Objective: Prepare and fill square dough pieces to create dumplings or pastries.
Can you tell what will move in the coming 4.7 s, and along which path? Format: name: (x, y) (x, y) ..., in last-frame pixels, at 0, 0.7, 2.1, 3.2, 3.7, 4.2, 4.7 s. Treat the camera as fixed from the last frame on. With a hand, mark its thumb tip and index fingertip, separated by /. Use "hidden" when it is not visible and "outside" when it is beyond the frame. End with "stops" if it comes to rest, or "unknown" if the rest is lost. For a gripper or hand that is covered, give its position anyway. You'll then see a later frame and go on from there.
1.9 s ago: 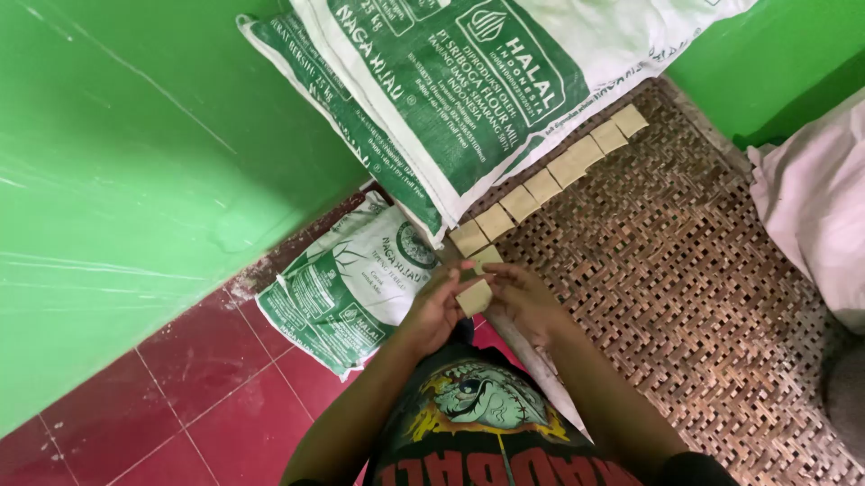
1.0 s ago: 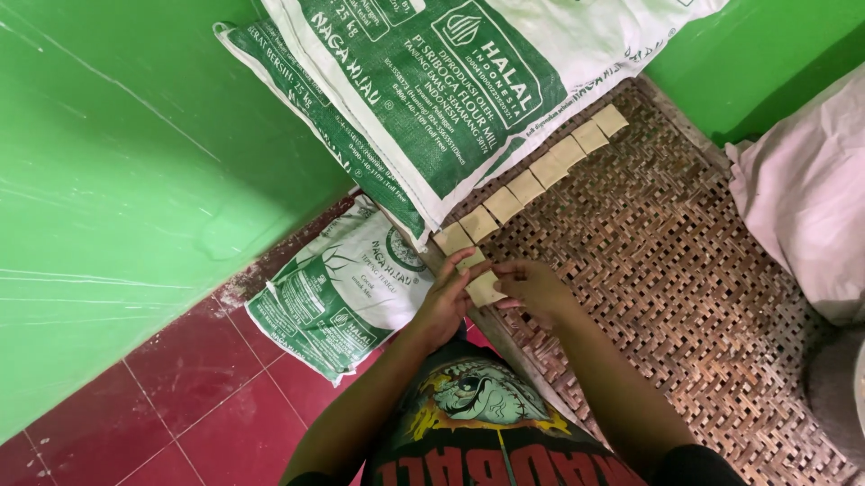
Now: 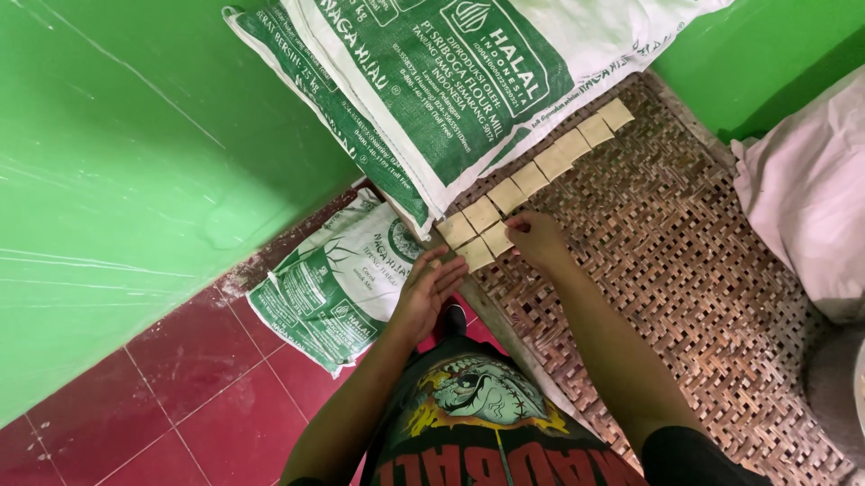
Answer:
square dough piece: (499, 239) (519, 222) hidden hidden hidden hidden hidden
left hand: (437, 262)/(447, 249) (493, 278)/(509, 272) outside outside outside outside outside
right hand: (506, 230)/(507, 229) (572, 311)/(564, 300) outside outside outside outside outside

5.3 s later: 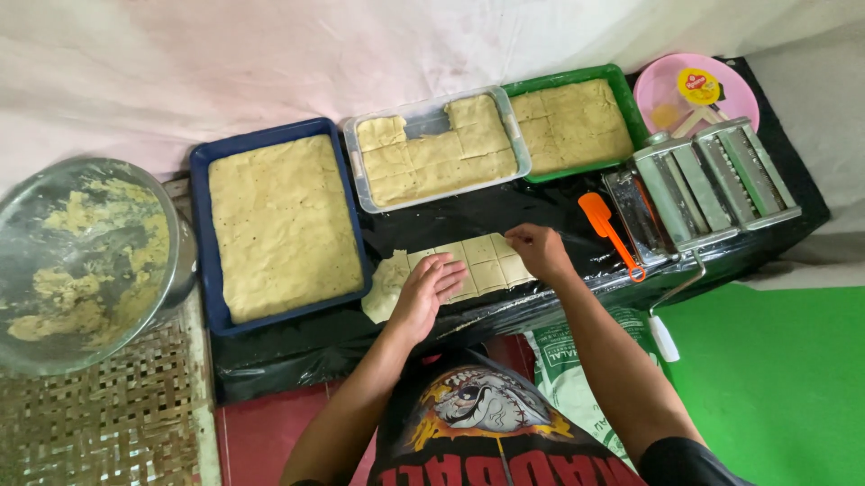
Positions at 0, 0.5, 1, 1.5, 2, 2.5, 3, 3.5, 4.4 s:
square dough piece: (504, 243) (490, 277) (477, 268) (477, 268) (476, 270) (472, 286) (444, 347) outside outside
square dough piece: (536, 250) (536, 250) (536, 250) (536, 250) (536, 250) (528, 253) (499, 271) (309, 465) outside
left hand: (437, 261)/(451, 257) (444, 243)/(479, 241) (433, 244)/(464, 237) (439, 245)/(466, 239) (439, 247)/(467, 242) (432, 265)/(461, 258) (396, 337)/(426, 319) outside outside
right hand: (509, 240)/(510, 234) (494, 266)/(488, 249) (563, 235)/(563, 227) (543, 238)/(546, 230) (537, 238)/(544, 230) (535, 239)/(535, 226) (508, 254)/(503, 242) (312, 445)/(295, 426) outside

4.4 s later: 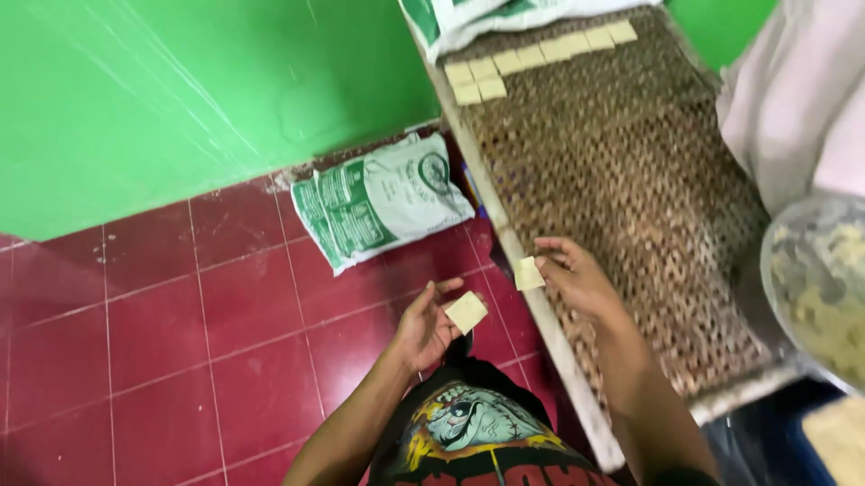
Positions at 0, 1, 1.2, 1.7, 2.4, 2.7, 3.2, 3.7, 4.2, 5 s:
square dough piece: (466, 312) (448, 150) (450, 138) (458, 137) (476, 123) (482, 125) (482, 128) (489, 125) (494, 125) (524, 124)
square dough piece: (528, 274) (492, 120) (508, 128) stops
left hand: (430, 282)/(461, 283) (430, 120)/(455, 129) (433, 109)/(458, 118) (443, 107)/(467, 119) (466, 95)/(486, 105) (482, 101)/(496, 101) (482, 93)/(491, 93) (480, 92)/(492, 97) (482, 93)/(494, 100) (467, 105)/(477, 111)
right hand: (538, 261)/(536, 244) (489, 115)/(490, 109) (512, 119)/(516, 112) (512, 111)/(520, 104) (498, 131)/(498, 124) (495, 136)/(498, 121) (491, 131)/(496, 123) (498, 123)/(509, 107) (504, 123)/(513, 102) (527, 117)/(530, 102)

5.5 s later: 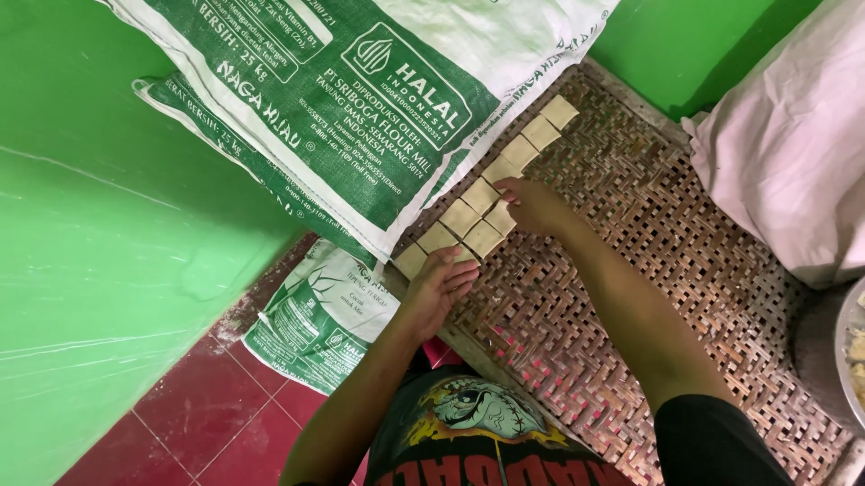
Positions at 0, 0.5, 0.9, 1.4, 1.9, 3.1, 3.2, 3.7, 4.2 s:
square dough piece: (501, 217) (531, 227) (531, 227) (531, 227) hidden hidden hidden hidden hidden
left hand: (447, 257)/(460, 250) (477, 274)/(489, 274) (545, 336)/(558, 342) (679, 463)/(681, 471) outside outside outside outside outside
right hand: (511, 206)/(497, 185) (571, 267)/(568, 250) (612, 382)/(609, 366) outside outside outside outside outside outside

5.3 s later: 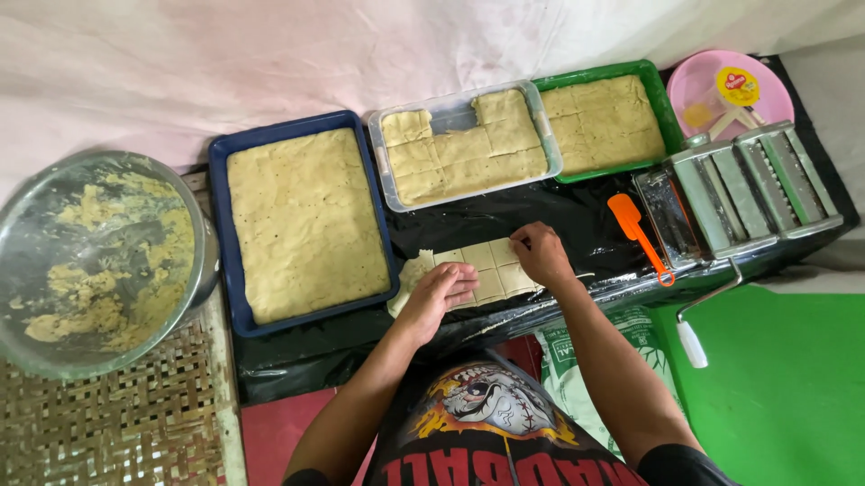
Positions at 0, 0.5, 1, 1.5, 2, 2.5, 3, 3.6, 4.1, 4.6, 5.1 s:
square dough piece: (503, 251) (502, 257) (488, 293) (488, 289) (491, 284) (488, 287) (483, 294) (480, 346) (390, 474) outside outside
square dough piece: (538, 271) (538, 271) (538, 271) (538, 271) (538, 271) (538, 271) (538, 271) (535, 282) (412, 387) outside outside
left hand: (452, 268)/(470, 270) (454, 267)/(468, 265) (450, 261)/(488, 258) (454, 265)/(489, 264) (461, 260)/(493, 257) (457, 265)/(488, 260) (451, 274)/(481, 265) (442, 337)/(468, 317) outside/(368, 444) outside outside
right hand: (512, 244)/(516, 237) (508, 257)/(508, 249) (500, 288)/(496, 281) (549, 248)/(546, 239) (557, 262)/(556, 250) (548, 261)/(554, 255) (547, 265)/(549, 261) (549, 266)/(541, 256) (416, 374)/(406, 357) outside outside

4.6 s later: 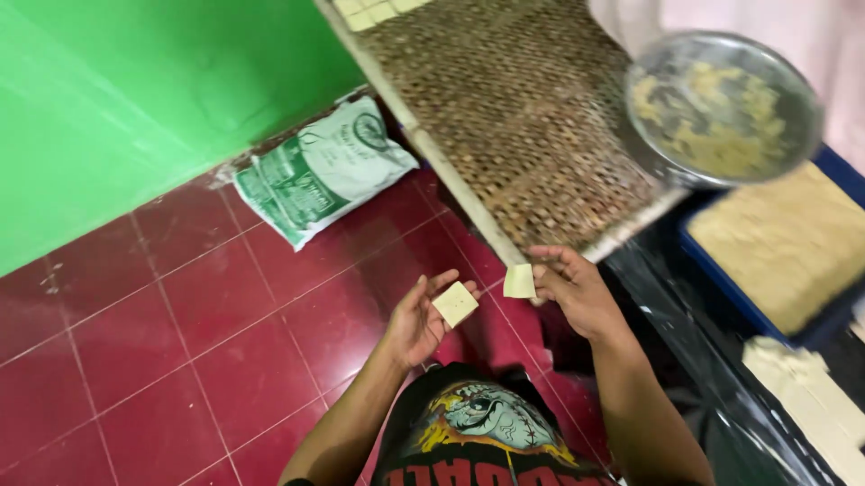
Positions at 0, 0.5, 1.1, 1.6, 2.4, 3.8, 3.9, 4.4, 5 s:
square dough piece: (454, 304) (398, 216) (377, 114) (360, 70) (377, 49) (429, 29) (448, 23) (463, 26) (466, 29)
square dough piece: (519, 281) (463, 178) (455, 57) (428, 24) (439, 15) outside stops
left hand: (423, 275)/(458, 273) (364, 193)/(396, 190) (350, 92)/(381, 95) (345, 47)/(370, 54) (364, 29)/(388, 35) (387, 8)/(406, 16) (383, 14)/(400, 23) (365, 15)/(381, 21) (369, 16)/(384, 24)
right hand: (537, 270)/(531, 255) (476, 165)/(472, 156) (459, 46)/(463, 43) (427, 28)/(430, 23) (444, 17)/(451, 12) (436, 22)/(436, 25) (451, 14)/(452, 16) (459, 18)/(465, 19) (467, 20)/(472, 18)

